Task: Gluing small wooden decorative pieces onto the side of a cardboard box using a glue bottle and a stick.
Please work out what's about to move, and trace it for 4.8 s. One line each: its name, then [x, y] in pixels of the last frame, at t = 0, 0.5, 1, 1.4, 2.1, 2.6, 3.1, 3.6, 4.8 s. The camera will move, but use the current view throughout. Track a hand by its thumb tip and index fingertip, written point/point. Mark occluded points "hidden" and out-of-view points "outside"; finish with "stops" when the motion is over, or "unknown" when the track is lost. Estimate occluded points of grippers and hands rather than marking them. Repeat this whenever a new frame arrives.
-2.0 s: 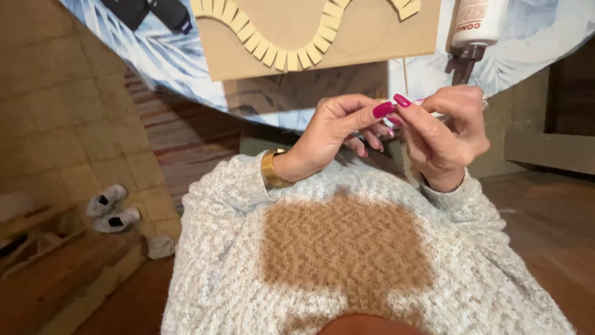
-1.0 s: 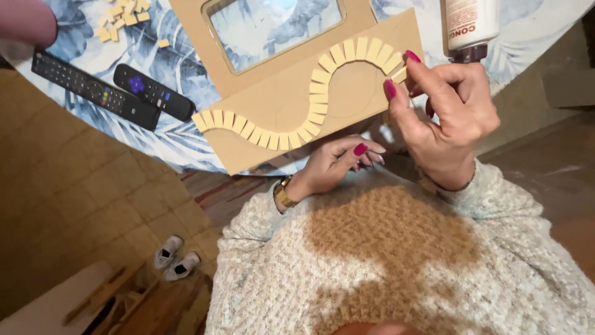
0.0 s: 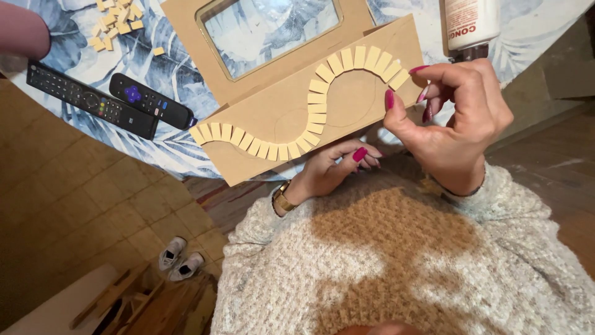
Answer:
small wooden tile: [399, 79] [399, 82] [398, 82] [397, 82] [399, 83] [399, 84] [399, 84] [396, 84] [387, 88]
right hand: [392, 88]/[425, 71] [393, 89]/[422, 77] [391, 89]/[422, 76] [392, 86]/[423, 76] [392, 88]/[425, 76] [390, 90]/[422, 79] [391, 90]/[423, 77] [406, 99]/[413, 86] [495, 86]/[486, 71]

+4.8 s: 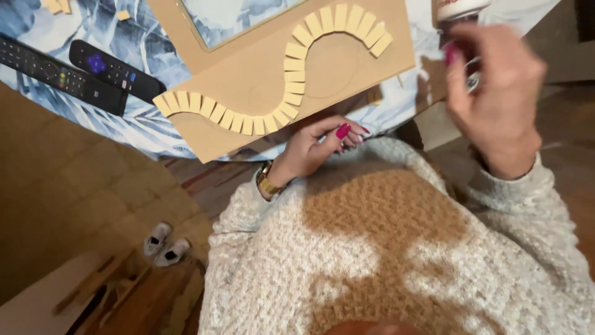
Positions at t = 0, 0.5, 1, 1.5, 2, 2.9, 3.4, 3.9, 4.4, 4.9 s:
white glue bottle with brown nozzle: [462, 11] [462, 11] [462, 11] [462, 11] outside [501, 39] [502, 41] [513, 30] outside [540, 27]
small wooden tile: hidden [386, 97] [395, 100] [382, 129] [378, 139] [335, 120] [335, 120] [337, 114] [350, 115] [361, 111]
left hand: [342, 131]/[360, 133] [344, 134]/[354, 130] [364, 131]/[372, 122] [368, 134]/[383, 125] [365, 148]/[362, 135] [338, 125]/[318, 126] [335, 123]/[318, 119] [315, 122]/[316, 115] [339, 124]/[332, 122] [353, 116]/[346, 116]
right hand: [476, 51]/[468, 33] [395, 106]/[400, 81] [395, 100]/[405, 92] [390, 134]/[393, 136] outside [553, 62]/outside [549, 64]/outside [591, 39]/outside [545, 25]/outside outside

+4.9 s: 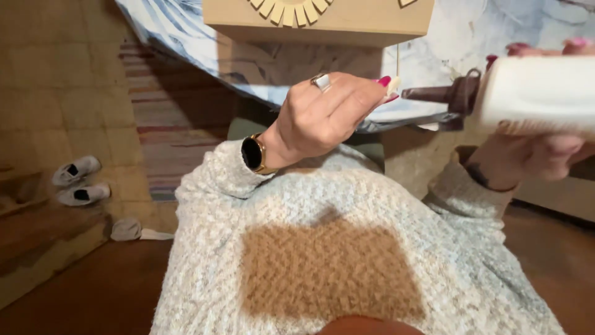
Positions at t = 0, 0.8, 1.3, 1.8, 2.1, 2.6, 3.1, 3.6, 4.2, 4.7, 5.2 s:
white glue bottle with brown nozzle: [535, 97] [520, 116] [531, 112] [464, 36] [547, 49] stops
small wooden tile: [393, 87] [395, 87] [399, 90] [409, 97] [422, 94] [428, 123] [434, 120] [461, 90] stops
left hand: [381, 91]/[380, 83] [372, 94]/[384, 83] [381, 94]/[388, 87] [381, 94]/[392, 102] [397, 92]/[408, 99] [401, 123]/[414, 127] [401, 118]/[418, 132] [365, 163]/[387, 157] [363, 161]/[381, 157] stops
right hand: [568, 133]/[582, 55] [520, 151]/[562, 71] [540, 152]/[577, 72] [473, 31]/[497, 20] [432, 111]/[450, 107] [418, 130]/[452, 118] [425, 125]/[461, 110] [448, 97]/[479, 86] [451, 99]/[483, 89] [449, 100]/[479, 92] [447, 101]/[480, 93]

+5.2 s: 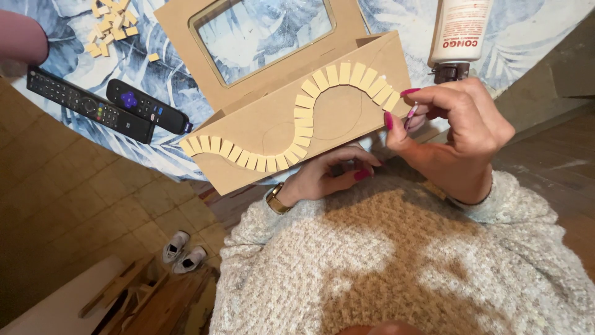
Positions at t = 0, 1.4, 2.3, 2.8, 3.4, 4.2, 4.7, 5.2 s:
white glue bottle with brown nozzle: [460, 33] [460, 33] [460, 33] [460, 33] [460, 33] [460, 33] [460, 33] outside
small wooden tile: [391, 101] [393, 104] [358, 55] [343, 33] stops
small wooden tile: hidden hidden hidden hidden [328, 132] [339, 149] [335, 151] [344, 153]
left hand: [361, 178]/[376, 166] [362, 181]/[377, 167] [332, 171]/[344, 161] [327, 150]/[336, 143] [320, 152]/[328, 142] [333, 159]/[328, 139] [333, 151]/[338, 142] [338, 162]/[338, 148]
right hand: [388, 111]/[414, 89] [391, 109]/[416, 92] [392, 126]/[393, 109] [349, 116]/[356, 109] [335, 118]/[329, 109] [340, 148]/[330, 136] [345, 153]/[341, 149] outside

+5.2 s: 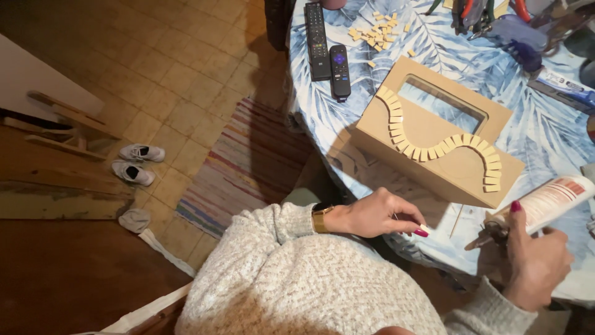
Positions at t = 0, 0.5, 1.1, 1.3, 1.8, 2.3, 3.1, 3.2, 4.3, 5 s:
white glue bottle with brown nozzle: [544, 205] [590, 234] [569, 259] [562, 266] [562, 272] [567, 282] [558, 281] [557, 280] [581, 239] [581, 239]
small wooden tile: [425, 228] [443, 225] [454, 205] [453, 206] [456, 206] [457, 204] [456, 207] [456, 206] [473, 230] [468, 249]
left hand: [416, 228]/[422, 223] [435, 229]/[438, 218] [450, 211]/[448, 198] [446, 209]/[447, 194] [448, 208]/[449, 193] [444, 201]/[451, 193] [444, 205]/[450, 197] [444, 206]/[450, 198] [458, 223]/[472, 234] [449, 242]/[462, 252]
right hand: [516, 210]/[539, 233] outside/[576, 240] [562, 292]/outside [549, 290]/outside [554, 299]/outside [528, 282]/[580, 260] [549, 277]/outside [553, 277]/outside [475, 240]/[508, 238] [475, 251]/[500, 244]

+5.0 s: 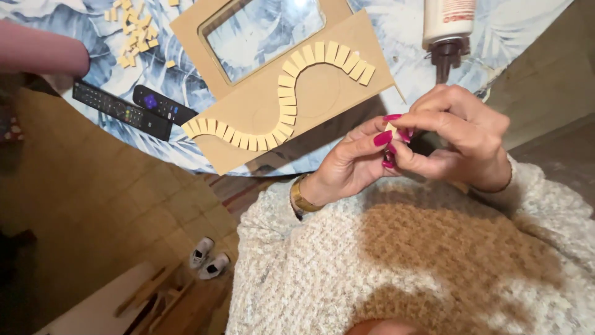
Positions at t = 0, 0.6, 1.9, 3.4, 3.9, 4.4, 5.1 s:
small wooden tile: [392, 130] [396, 95] [396, 104] stops
left hand: [377, 136]/[398, 127] [379, 173]/[389, 161] [377, 171]/[386, 163] [374, 175]/[384, 164] stops
right hand: [391, 139]/[398, 113] [400, 107]/[405, 85] [399, 114]/[405, 90] [397, 117]/[420, 84] [394, 122]/[415, 95] stops

